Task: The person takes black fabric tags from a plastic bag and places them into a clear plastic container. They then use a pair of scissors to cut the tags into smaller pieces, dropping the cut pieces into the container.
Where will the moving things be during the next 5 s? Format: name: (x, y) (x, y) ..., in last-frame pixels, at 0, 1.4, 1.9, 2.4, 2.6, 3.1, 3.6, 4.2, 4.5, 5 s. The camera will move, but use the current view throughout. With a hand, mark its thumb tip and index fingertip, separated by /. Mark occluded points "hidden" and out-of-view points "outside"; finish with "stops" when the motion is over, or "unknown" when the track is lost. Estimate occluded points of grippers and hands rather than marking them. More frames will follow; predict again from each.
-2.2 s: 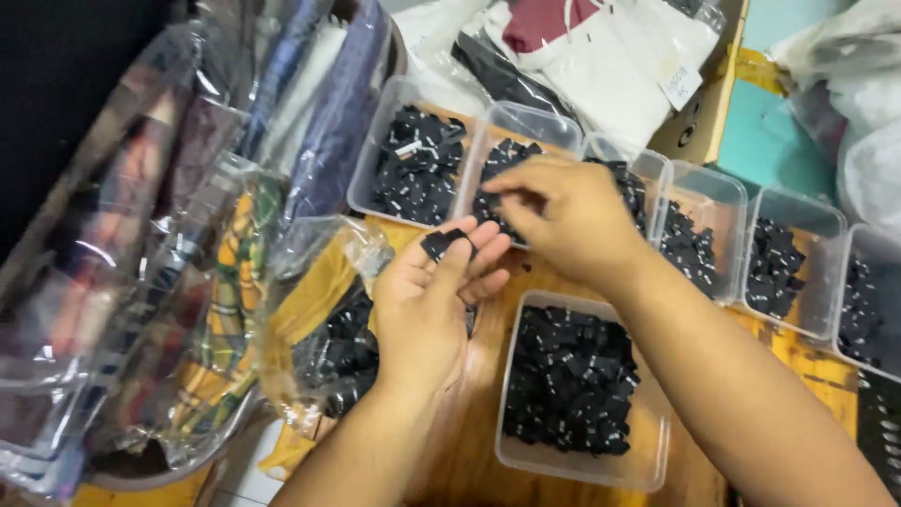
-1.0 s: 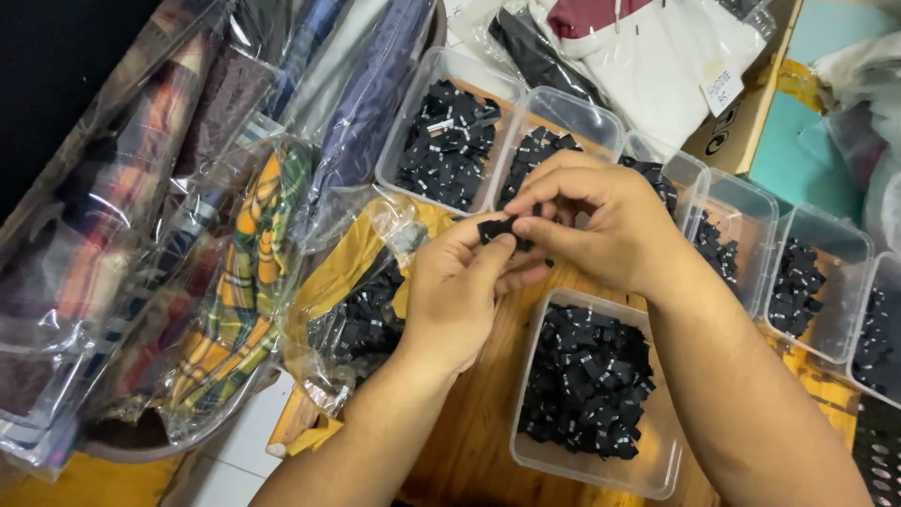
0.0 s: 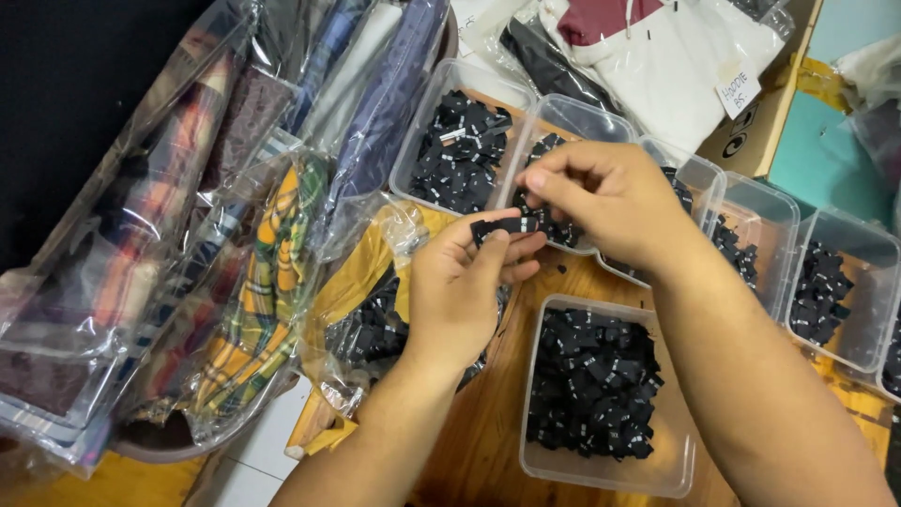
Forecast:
small bunch of black fabric tags: (504, 227) (479, 213) (472, 223) (482, 229) (487, 232) (492, 228) (495, 228) (488, 238) (485, 240) (491, 226)
left hand: (500, 235)/(519, 210) (475, 217)/(496, 195) (477, 221)/(502, 206) (476, 245)/(509, 203) (485, 243)/(511, 204) (499, 236)/(503, 189) (506, 237)/(510, 197) (480, 232)/(507, 200) (468, 240)/(509, 206) (484, 228)/(514, 210)
right hand: (531, 182)/(521, 173) (527, 198)/(516, 176) (510, 215)/(502, 207) (526, 194)/(517, 182) (521, 193)/(497, 162) (513, 229)/(512, 219) (526, 189)/(515, 159) (516, 208)/(515, 197) (528, 181)/(525, 172) (504, 214)/(495, 193)

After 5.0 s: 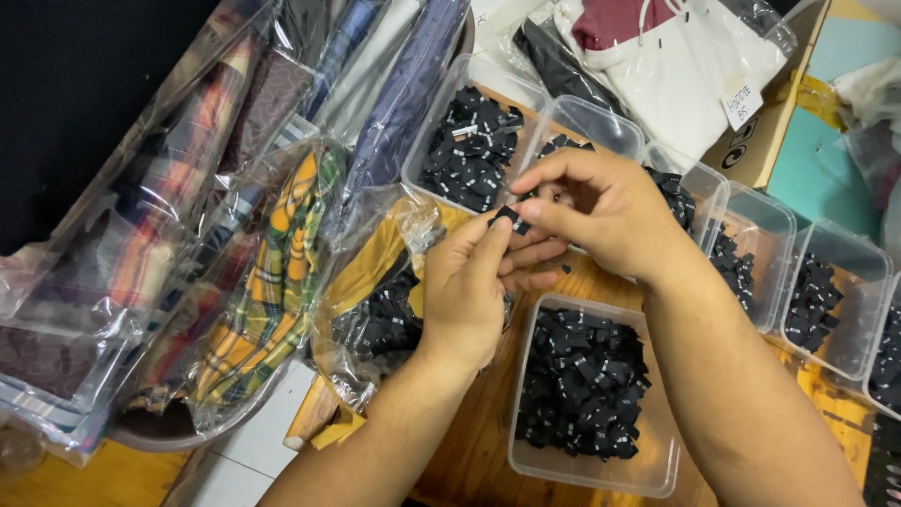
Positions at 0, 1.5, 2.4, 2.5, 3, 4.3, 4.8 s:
small bunch of black fabric tags: (510, 221) (623, 315) (621, 317) (630, 340) (726, 422) (813, 450) (809, 455)
small black thread snips: hidden (756, 397) (781, 395) (790, 396) (803, 455) (778, 471) (779, 471)
left hand: (503, 222)/(531, 206) (610, 316)/(606, 305) (615, 338)/(601, 327) (630, 357)/(615, 344) (752, 439)/(762, 420) (820, 450)/(819, 451) (813, 456)/(814, 454)
right hand: (524, 209)/(516, 188) (834, 386)/(848, 361) (761, 398)/(741, 378) (738, 392)/(730, 366) (723, 425)/(726, 427) (778, 497)/(725, 481) (769, 494)/(721, 464)

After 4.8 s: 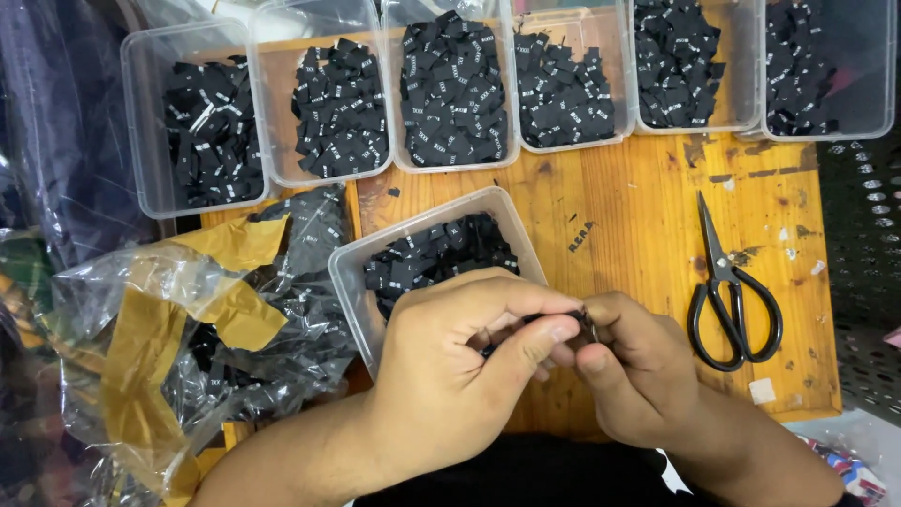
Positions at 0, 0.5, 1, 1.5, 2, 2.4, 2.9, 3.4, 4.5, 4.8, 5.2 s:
right hand: (590, 357)/(564, 337) (588, 355)/(553, 323) (589, 353)/(553, 322) (590, 352)/(553, 329) (591, 352)/(556, 337) (590, 352)/(556, 339) (589, 352)/(554, 327) (590, 348)/(553, 335) (602, 346)/(564, 334) (592, 346)/(553, 322) (590, 348)/(552, 330)

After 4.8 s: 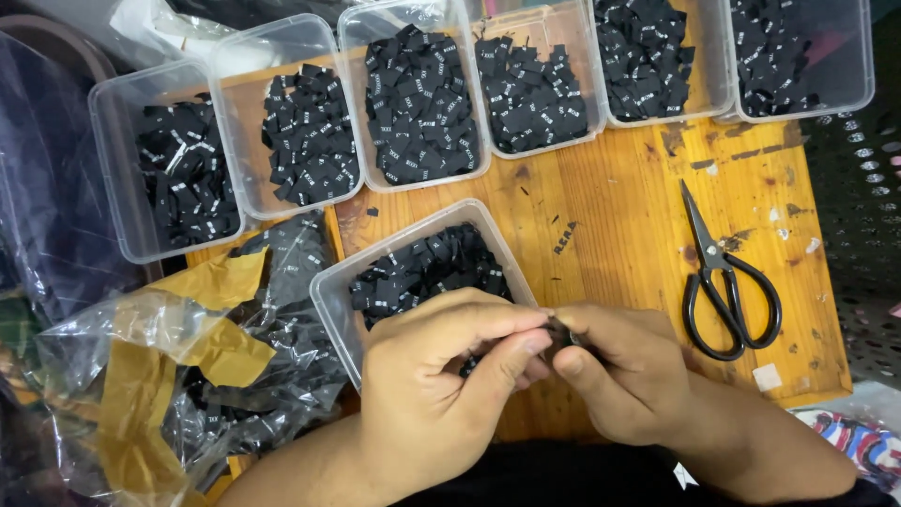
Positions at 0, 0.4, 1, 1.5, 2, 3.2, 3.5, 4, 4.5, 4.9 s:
small bunch of black fabric tags: (546, 328) (548, 329) (530, 320) (562, 282) (588, 310) hidden hidden hidden hidden hidden
small black thread snips: (566, 335) (566, 337) (590, 314) (623, 315) (640, 317) (603, 297) (602, 304) (627, 289) (621, 291) (605, 288)
left hand: (538, 333)/(551, 321) (540, 335)/(552, 322) (520, 329)/(529, 285) (521, 384)/(569, 296) (546, 387)/(579, 286) (278, 194)/(295, 186) (269, 204)/(283, 170) (354, 307)/(393, 293) (357, 309)/(401, 290) (409, 297)/(411, 312)
right hand: (567, 358)/(532, 333) (564, 360)/(530, 342) (595, 338)/(548, 299) (582, 347)/(571, 284) (599, 333)/(593, 328) (582, 324)/(567, 281) (576, 329)/(561, 288) (583, 302)/(589, 282) (580, 306)/(582, 284) (567, 302)/(568, 276)

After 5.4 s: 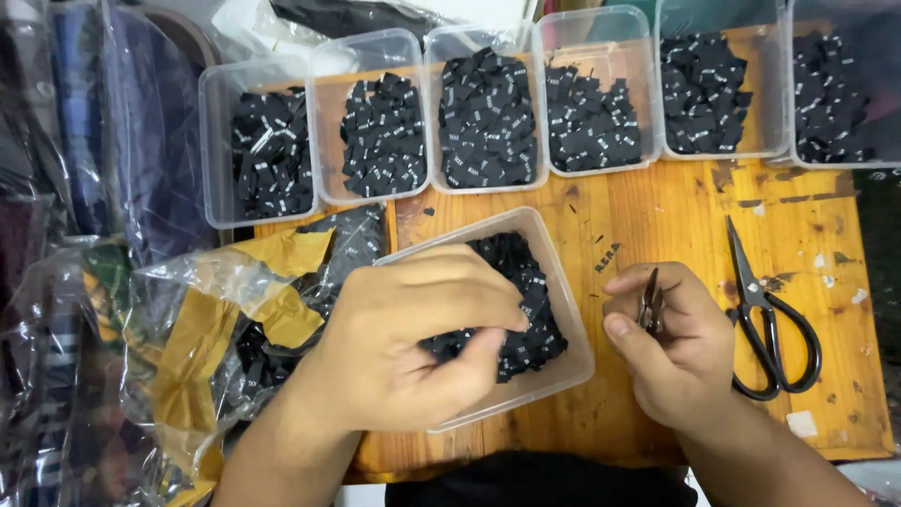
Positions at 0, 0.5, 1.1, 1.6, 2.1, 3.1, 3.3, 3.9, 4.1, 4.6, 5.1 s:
small black thread snips: (650, 310) (608, 305) (618, 305) (671, 327) (629, 340) (650, 329) (648, 333) (607, 308) (602, 321) (609, 316) (605, 329)
black fabric tag: (522, 318) (521, 295) (535, 310) (613, 314) (582, 337) (597, 326) (596, 329) (572, 297) (567, 294) (569, 298) (581, 309)
left hand: (499, 320)/(520, 332) (517, 299)/(512, 291) (516, 300)/(549, 291) (579, 347)/(630, 308) (578, 327)/(590, 326) (597, 334)/(591, 335) (593, 337)/(601, 299) (569, 311)/(572, 297) (565, 307)/(567, 301) (566, 304)/(571, 298) (578, 312)/(585, 315)
right hand: (613, 317)/(612, 291) (603, 330)/(576, 294) (602, 324)/(582, 291) (625, 336)/(616, 317) (583, 344)/(582, 332) (604, 334)/(607, 330) (602, 335)/(605, 332) (621, 323)/(575, 288) (606, 346)/(575, 305) (614, 344)/(581, 308) (610, 353)/(581, 323)

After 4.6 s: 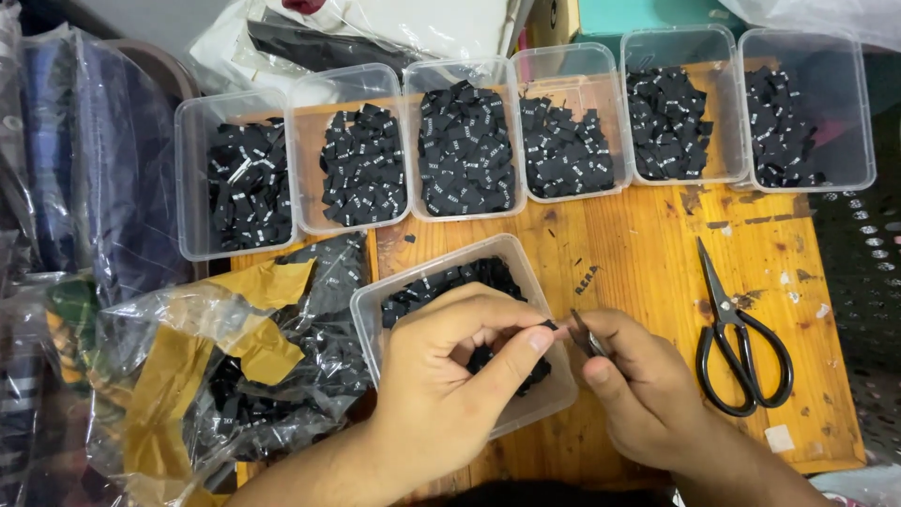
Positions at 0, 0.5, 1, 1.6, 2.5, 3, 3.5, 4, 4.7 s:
small black thread snips: (588, 339) (585, 352) (588, 357) (591, 359) (589, 361) (589, 363) (590, 362) (591, 363) (601, 351)
black fabric tag: (548, 325) (560, 336) (561, 337) (565, 344) (565, 347) (566, 348) (566, 346) stops
left hand: (545, 332)/(550, 325) (557, 339)/(564, 341) (555, 338)/(563, 339) (561, 347)/(566, 345) (562, 349)/(569, 350) (563, 349)/(572, 350) (564, 348)/(572, 346) (564, 350)/(573, 348) (559, 345)/(565, 342)
right hand: (594, 367)/(561, 332) (590, 377)/(562, 347) (586, 381)/(561, 347) (586, 382)/(560, 349) (588, 382)/(564, 358) (586, 381)/(564, 359) (584, 380)/(566, 358) (584, 380)/(566, 361) (604, 367)/(571, 354)

